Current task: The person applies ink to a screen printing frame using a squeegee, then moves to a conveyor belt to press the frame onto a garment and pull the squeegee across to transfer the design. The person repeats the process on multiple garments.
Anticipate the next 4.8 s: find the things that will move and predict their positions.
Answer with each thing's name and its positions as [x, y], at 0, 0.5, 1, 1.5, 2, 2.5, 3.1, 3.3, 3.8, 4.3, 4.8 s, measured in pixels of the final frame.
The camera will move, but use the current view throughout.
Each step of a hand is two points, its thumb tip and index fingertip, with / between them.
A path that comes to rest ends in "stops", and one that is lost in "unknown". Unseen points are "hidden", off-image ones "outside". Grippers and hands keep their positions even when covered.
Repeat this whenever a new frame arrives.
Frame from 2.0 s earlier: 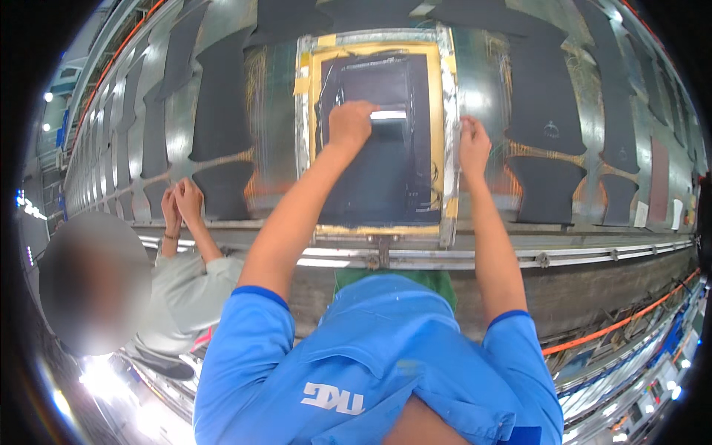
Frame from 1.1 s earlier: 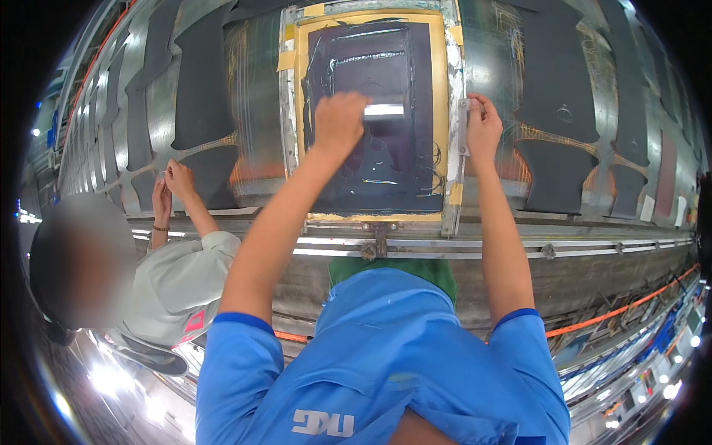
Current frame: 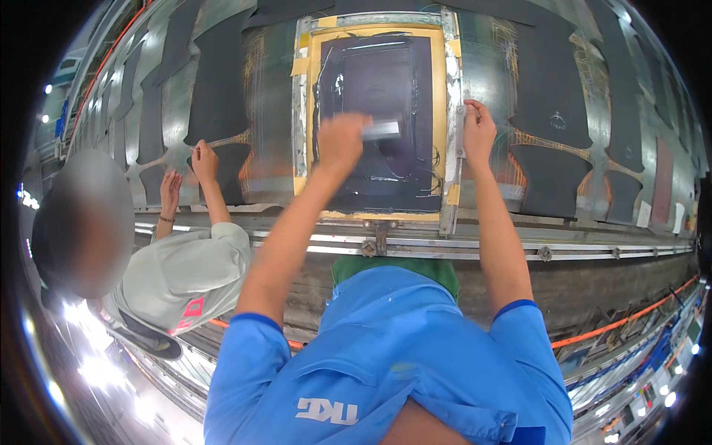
metal-handled squeegee: [374, 130] [377, 134] [377, 35] [376, 200] [379, 41] [376, 191] [376, 171] [374, 182] [373, 55] [378, 198] [371, 226]
left hand: [357, 128]/[369, 119] [357, 129]/[370, 121] [357, 41]/[362, 35] [361, 193]/[372, 187] [356, 45]/[360, 38] [362, 187]/[370, 183] [361, 187]/[362, 170] [359, 188]/[365, 174] [353, 66]/[362, 54] [361, 208]/[376, 189] [352, 238]/[360, 223]
right hand: [471, 106]/[467, 104] [471, 106]/[467, 104] [469, 109]/[466, 108] [469, 104]/[465, 102] [469, 107]/[465, 105] [466, 102]/[462, 99] [468, 99]/[464, 94] [468, 100]/[465, 96] [471, 110]/[469, 106] [472, 99]/[470, 94] [478, 96]/[474, 90]

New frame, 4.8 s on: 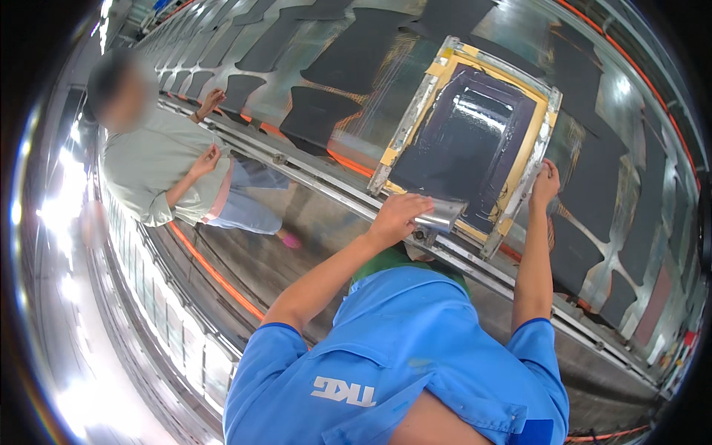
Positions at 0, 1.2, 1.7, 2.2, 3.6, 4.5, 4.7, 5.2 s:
metal-handled squeegee: [436, 214] [396, 123] [372, 118] [356, 119] [377, 136] [389, 159] stops
left hand: [412, 218]/[431, 205] [394, 112]/[387, 120] [369, 109]/[370, 121] [358, 111]/[361, 116] [370, 132]/[371, 137] [386, 155]/[386, 160] [384, 154]/[385, 159] [381, 154]/[380, 158]
right hand: [545, 165]/[543, 160] [533, 156]/[531, 152] [526, 153]/[527, 151] [521, 175]/[536, 172] [591, 330]/[598, 324] [426, 68]/[429, 72] [424, 70]/[428, 74] [452, 71]/[462, 79]

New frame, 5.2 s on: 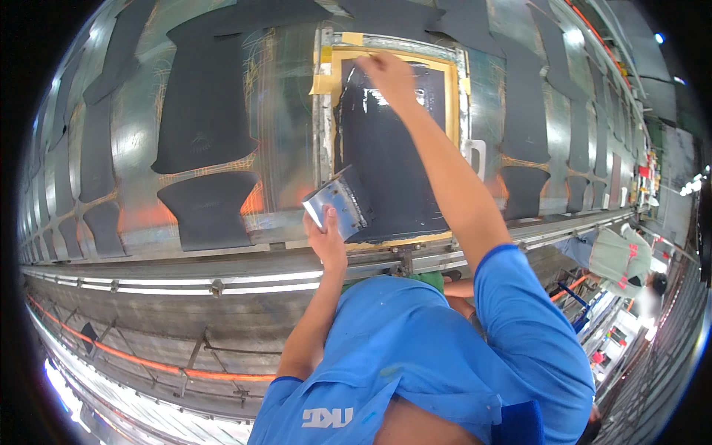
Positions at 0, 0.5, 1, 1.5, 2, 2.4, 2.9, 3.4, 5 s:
metal-handled squeegee: [337, 207] [330, 200] [347, 220] [458, 223] [347, 219] [376, 233] [413, 158] [421, 86] [419, 122]
yellow-edged screen printing frame: [394, 145] [394, 145] [437, 150] [506, 159] [418, 137] [419, 147] [414, 147] stops
left hand: [330, 210]/[326, 208] [318, 203]/[316, 200] [352, 210]/[349, 208] [451, 221]/[429, 206] [353, 219]/[344, 219] [393, 242]/[380, 235] [397, 171]/[407, 151] [410, 87]/[416, 79] [403, 121]/[411, 114]
right hand: [368, 65]/[378, 67] [476, 139]/[474, 135] [526, 148]/[522, 139] [575, 179]/[573, 172] [497, 137]/[493, 129] [487, 138]/[481, 131] [488, 141]/[483, 135] stops

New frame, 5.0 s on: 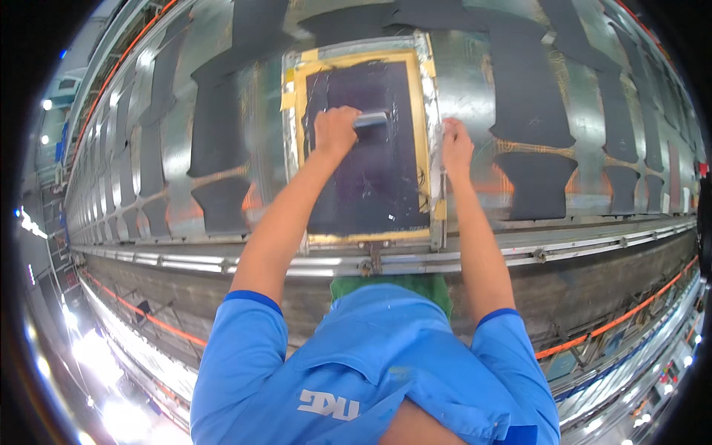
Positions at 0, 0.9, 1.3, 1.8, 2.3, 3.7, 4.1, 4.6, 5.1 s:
metal-handled squeegee: [365, 121] [359, 170] [366, 136] [368, 93] [384, 217] [374, 228] [365, 252] [310, 191] [296, 187]
yellow-edged screen printing frame: [363, 145] [363, 145] [363, 145] [363, 145] [363, 145] [363, 145] [363, 145] [382, 130] [404, 155]
left hand: [345, 124]/[355, 115] [345, 175]/[349, 162] [346, 138]/[357, 132] [356, 100]/[357, 97] [367, 218]/[376, 211] [362, 227]/[368, 222] [350, 260]/[361, 246] [300, 190]/[308, 191] [291, 205]/[289, 209]
right hand: [448, 125]/[447, 121] [450, 125]/[446, 120] [450, 129]/[448, 125] [451, 128]/[448, 120] [452, 120]/[449, 117] [446, 119]/[445, 116] [451, 114]/[449, 109] [502, 132]/[501, 127] [572, 202]/[579, 193]

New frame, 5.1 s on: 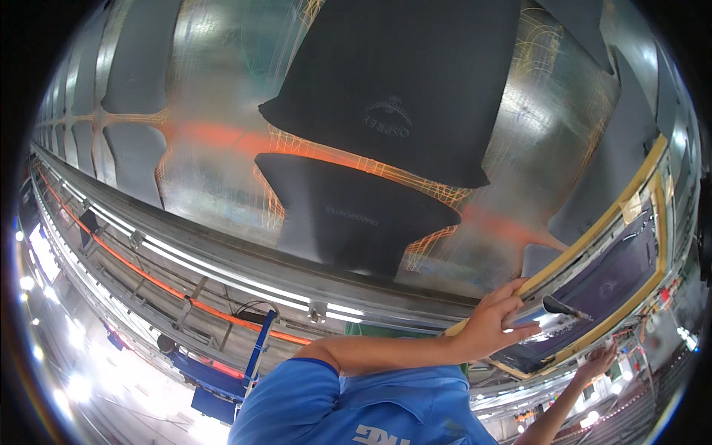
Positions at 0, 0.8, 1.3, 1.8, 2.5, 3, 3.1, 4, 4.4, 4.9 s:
metal-handled squeegee: [551, 319] [509, 363] [457, 386] [381, 403] [211, 356] [158, 343] [135, 337] [48, 246] [44, 228] hidden
yellow-edged screen printing frame: [590, 289] [563, 308] [531, 320] [517, 326] [427, 334] [406, 317] [395, 313] [142, 289] [102, 232] [58, 188]
left hand: [533, 331]/[513, 318] [498, 376]/[483, 357] [447, 399]/[438, 379] [368, 411]/[357, 384] [199, 360]/[195, 325] [155, 351]/[158, 317] [134, 345]/[139, 311] [51, 255]/[57, 233] [46, 235]/[53, 219] unknown
right hand: [612, 349]/[616, 342] [576, 356]/[573, 349] [550, 375]/[552, 367] [539, 390]/[551, 383] [487, 397]/[479, 387] [464, 398]/[458, 388] [460, 400]/[457, 389] [273, 406]/[293, 390] [240, 398]/[241, 382] [150, 347]/[166, 337]

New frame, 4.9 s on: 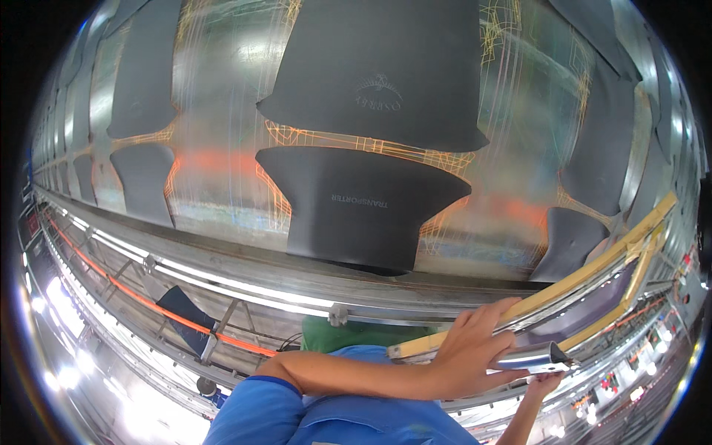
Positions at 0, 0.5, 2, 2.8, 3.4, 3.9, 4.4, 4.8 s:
metal-handled squeegee: [532, 359] [471, 371] [155, 318] [67, 238] [66, 239] [52, 220] stops
yellow-edged screen printing frame: [581, 309] [550, 321] [349, 309] [152, 216] [140, 225] [90, 210] [81, 200] [80, 202]
left hand: [517, 372]/[506, 352] [456, 386]/[445, 361] [154, 327]/[156, 302] [69, 251]/[75, 234] [69, 250]/[71, 232] [53, 229]/[57, 220] stops
right hand: [565, 367]/[560, 359] [543, 381]/[535, 371] [435, 400]/[437, 380] [269, 361]/[289, 346] [252, 370]/[276, 361] [155, 323]/[181, 322] [118, 292]/[138, 292] [106, 291]/[126, 293]

